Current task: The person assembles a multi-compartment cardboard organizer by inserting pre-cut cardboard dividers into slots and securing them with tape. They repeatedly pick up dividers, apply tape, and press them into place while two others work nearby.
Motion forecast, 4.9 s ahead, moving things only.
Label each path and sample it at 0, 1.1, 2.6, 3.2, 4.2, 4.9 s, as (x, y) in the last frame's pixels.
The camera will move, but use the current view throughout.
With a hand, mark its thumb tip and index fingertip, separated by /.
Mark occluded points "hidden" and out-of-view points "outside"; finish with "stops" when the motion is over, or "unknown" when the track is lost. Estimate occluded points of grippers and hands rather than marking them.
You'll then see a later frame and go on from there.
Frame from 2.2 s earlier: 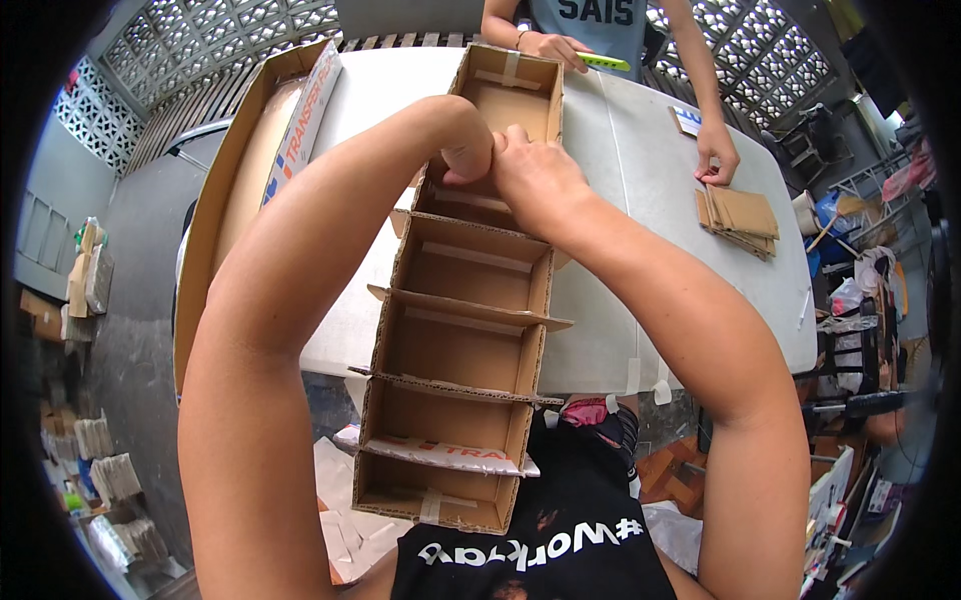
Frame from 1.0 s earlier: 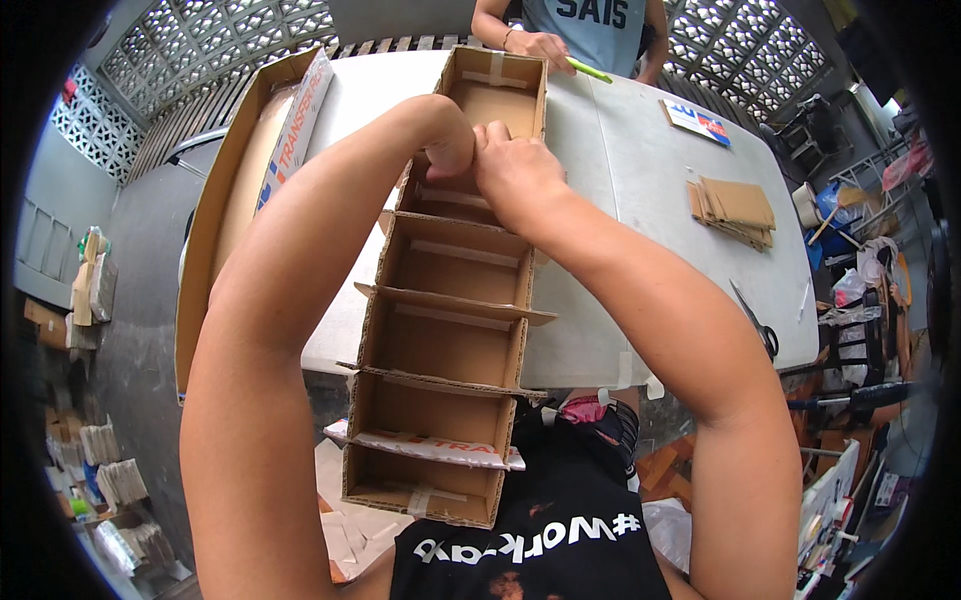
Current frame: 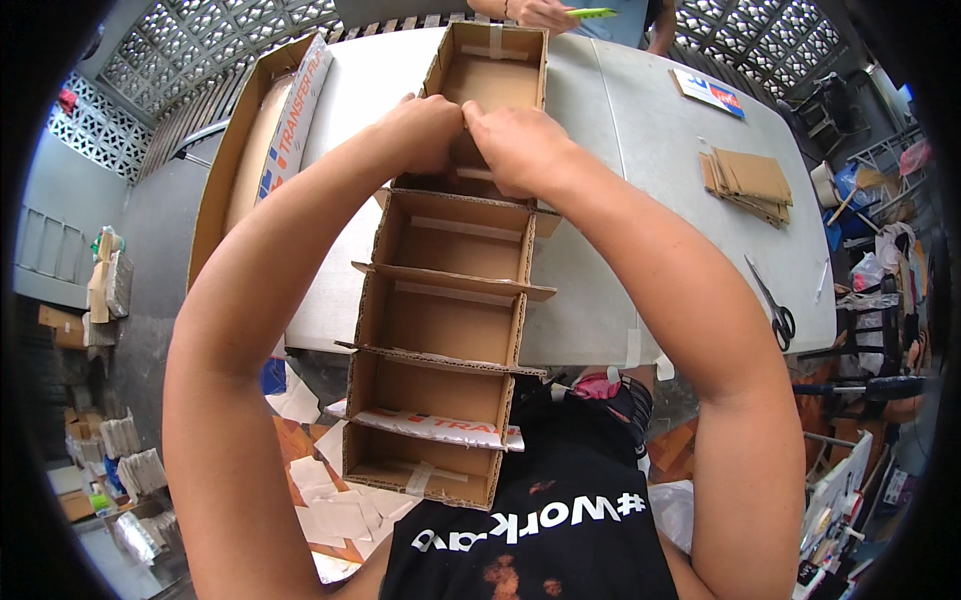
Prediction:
cardboard divider with printed back: (471, 150) (470, 151) (469, 153) (494, 153) stops
left hand: (446, 174)/(441, 141) (452, 182)/(457, 124) (450, 160)/(444, 134) (452, 168)/(448, 147) stops
right hand: (512, 157)/(486, 116) (514, 162)/(482, 113) (517, 161)/(504, 154) (516, 76)/(528, 63) (578, 157)/(566, 153) (500, 57)/(502, 94)

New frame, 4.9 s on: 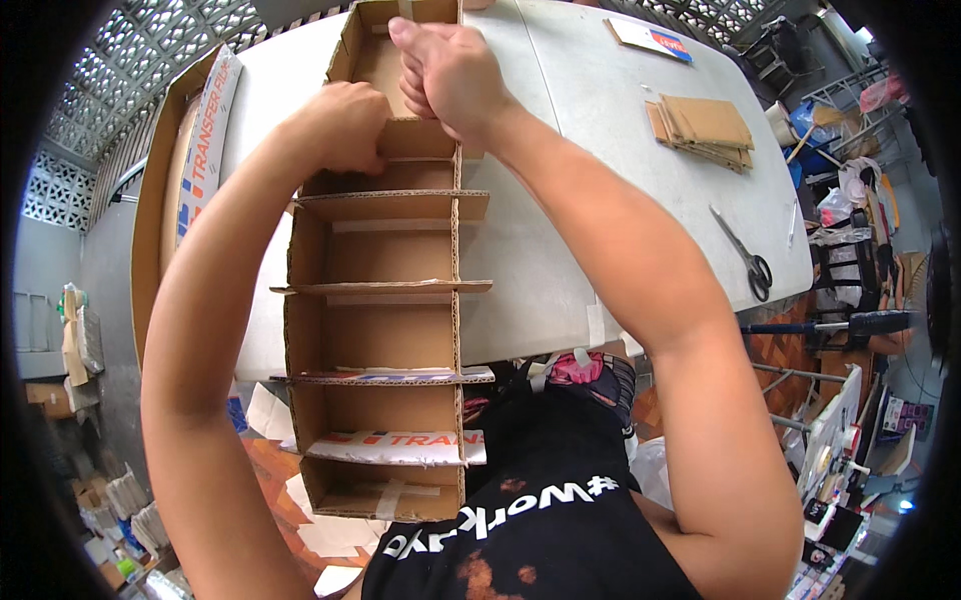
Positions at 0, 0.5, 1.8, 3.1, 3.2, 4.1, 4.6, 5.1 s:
long cardboard organizer box: (383, 252) (381, 251) (395, 264) (379, 255) (385, 255) (380, 256) (365, 270) (373, 227)
cardboard divider with printed back: (408, 139) (413, 137) (383, 142) (385, 144) (384, 144) (362, 159) (380, 253) (376, 235)
left hand: (372, 166)/(361, 142) (368, 159)/(363, 140) (330, 148)/(340, 143) (372, 206)/(361, 202) (384, 207)/(366, 210) (405, 215)/(395, 217) (409, 302)/(409, 298) (412, 286)/(417, 270)
right hand: (393, 31)/(400, 71) outside (438, 149)/(421, 138) (346, 112)/(382, 105) (309, 82)/(352, 102) (342, 126)/(344, 129) (508, 118)/(535, 119) (533, 153)/(511, 137)

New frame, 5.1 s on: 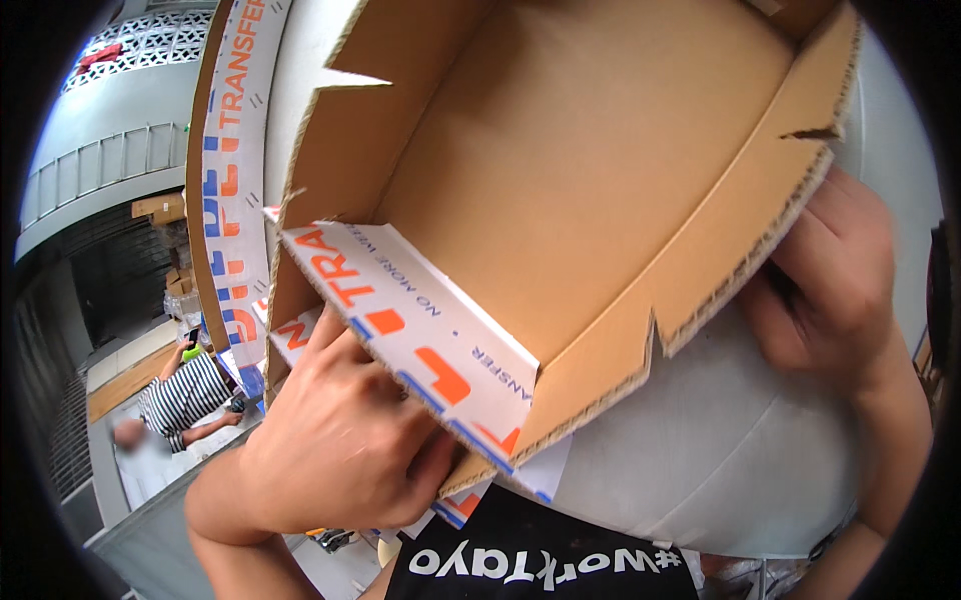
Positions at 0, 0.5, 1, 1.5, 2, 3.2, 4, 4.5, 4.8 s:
long cardboard organizer box: (398, 352) (362, 458) (354, 456) (340, 473) (351, 481) (368, 474) outside stops
cardboard divider with printed back: (420, 330) (440, 291) (413, 289) (429, 339) (388, 378) (343, 505) outside stops
black-handled scissors: (843, 512) (843, 512) (843, 512) (843, 512) (843, 512) (843, 512) (843, 512) (856, 481) (878, 458)
left hand: (439, 437)/(465, 399) (398, 332)/(387, 317) (455, 342)/(447, 309) (365, 304)/(391, 268) (336, 306)/(372, 286) (421, 350)/(463, 301) (556, 578)/(567, 596) (656, 550)/(661, 546) unknown
right hand: (769, 264)/(751, 218) (690, 368)/(746, 356) (540, 408)/(562, 400) (560, 396)/(582, 388) (561, 401)/(587, 393) (546, 406)/(575, 390) (735, 475)/(713, 453) (850, 488)/(862, 481) (876, 469)/(884, 461)

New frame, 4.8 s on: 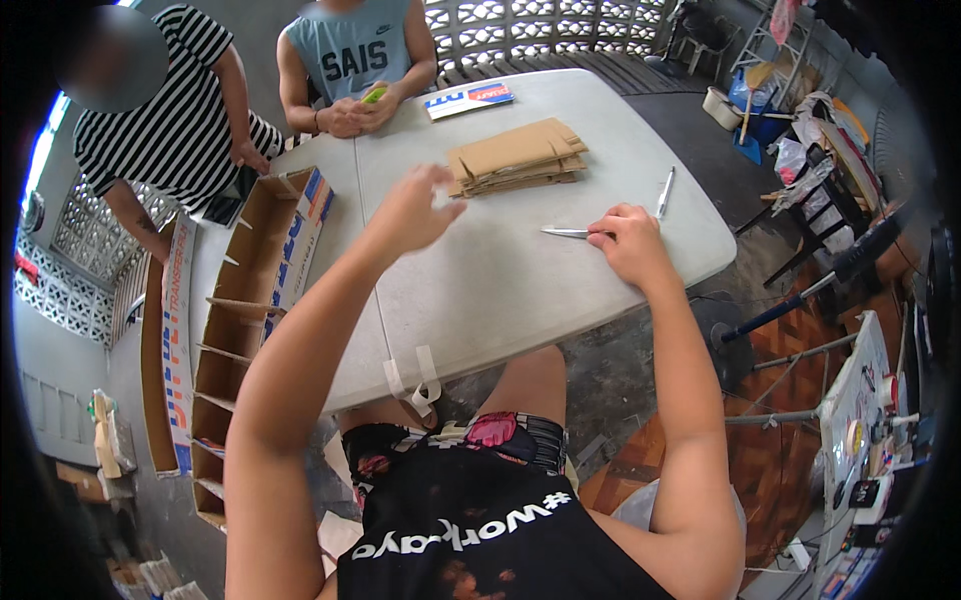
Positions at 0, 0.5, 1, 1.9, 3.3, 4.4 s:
plain slotted cardboard divider: (518, 148) (517, 143) (460, 301) (450, 301) stops
strip of masking tape: (428, 375) (428, 375) (428, 375) (433, 384) (429, 319) (430, 299)
black-handled scissors: (589, 234) (603, 237) (612, 238) stops
left hand: (460, 205)/(447, 180) (477, 179)/(478, 126) (409, 327)/(433, 272) (385, 353)/(396, 334) (392, 332)/(371, 317) (388, 330)/(367, 319)
right hand: (598, 237)/(597, 228) (609, 240)/(606, 233) (621, 234)/(623, 222) (438, 397)/(437, 405) (495, 346)/(504, 358) (493, 351)/(503, 365)

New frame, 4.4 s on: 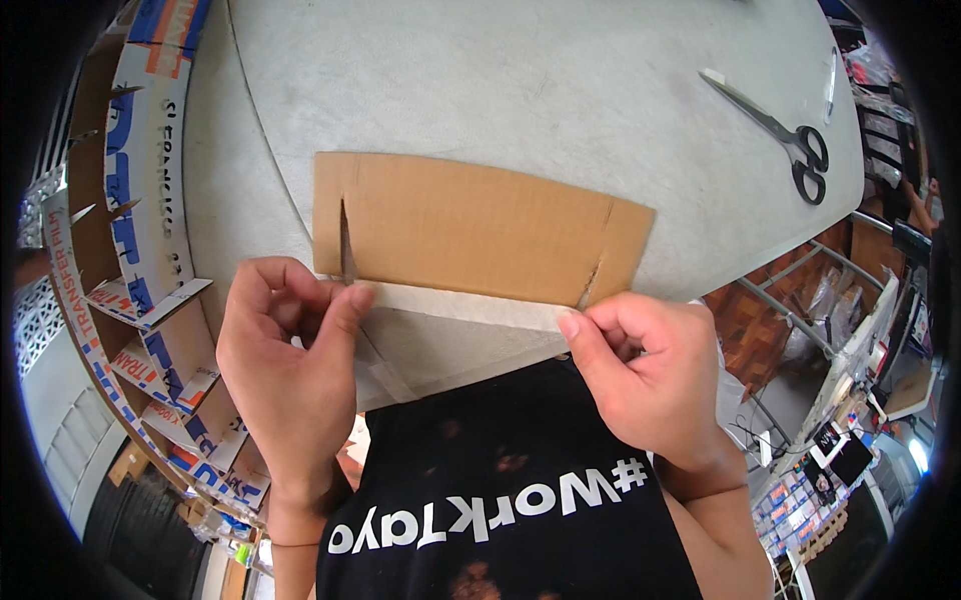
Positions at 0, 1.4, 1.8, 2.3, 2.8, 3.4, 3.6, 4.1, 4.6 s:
plain slotted cardboard divider: (480, 229) (480, 229) (480, 229) (480, 229) (480, 229) (520, 218) (517, 189) (431, 218) (410, 319)
strip of masking tape: (463, 306) (477, 291) (474, 293) (463, 295) (480, 300) (500, 289) (506, 286) (473, 404) (414, 466)
left hand: (357, 288)/(310, 289) (358, 266)/(315, 271) (360, 265)/(321, 273) (365, 261)/(327, 278) (359, 245)/(324, 268) (537, 255)/(544, 154) (469, 222)/(461, 120) (327, 339)/(245, 214) (370, 395)/(192, 428)
right hand: (572, 316)/(588, 340) (568, 309)/(586, 329) (568, 306)/(588, 328) (572, 312)/(591, 333) (599, 296)/(623, 312) (600, 211)/(640, 189) (604, 191)/(638, 165) (566, 359)/(718, 432) (522, 357)/(583, 176)

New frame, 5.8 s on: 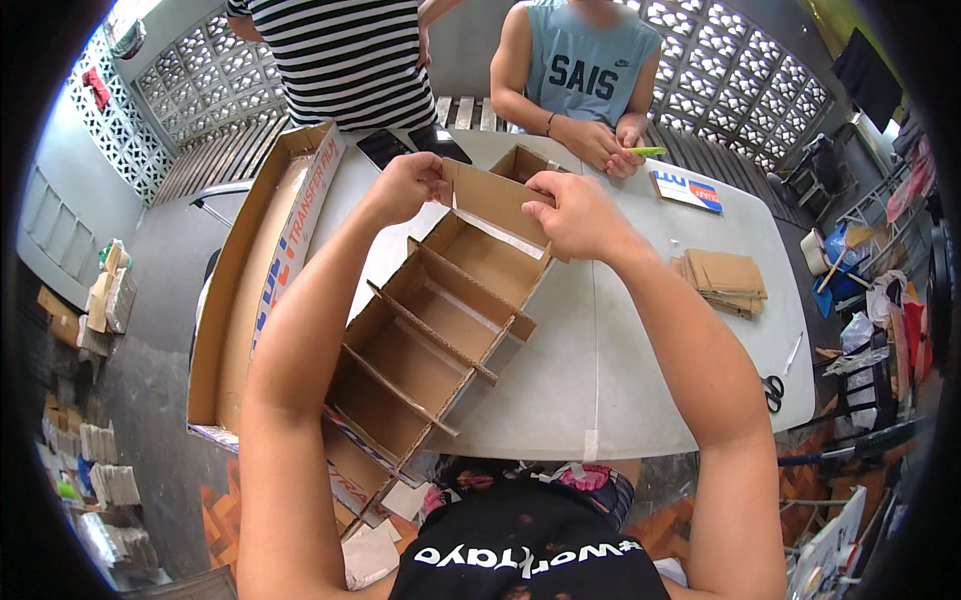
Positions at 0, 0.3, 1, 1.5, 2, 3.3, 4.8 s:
plain slotted cardboard divider: (495, 202) (504, 217) (518, 242) (540, 258) (546, 257) (543, 280) (498, 246)
strip of masking tape: (495, 232) (498, 242) (509, 266) (537, 282) hidden hidden (497, 277)
left hand: (445, 184)/(453, 180) (443, 196)/(450, 191) (447, 215)/(462, 207) (522, 285)/(593, 222) (535, 279)/(567, 237) (535, 300)/(534, 265) (461, 235)/(474, 232)
right hand: (530, 209)/(531, 195) (561, 233)/(567, 222) (579, 271)/(597, 279) (583, 272)/(595, 273) (578, 271)/(590, 270) (571, 309)/(583, 307) (518, 264)/(524, 253)

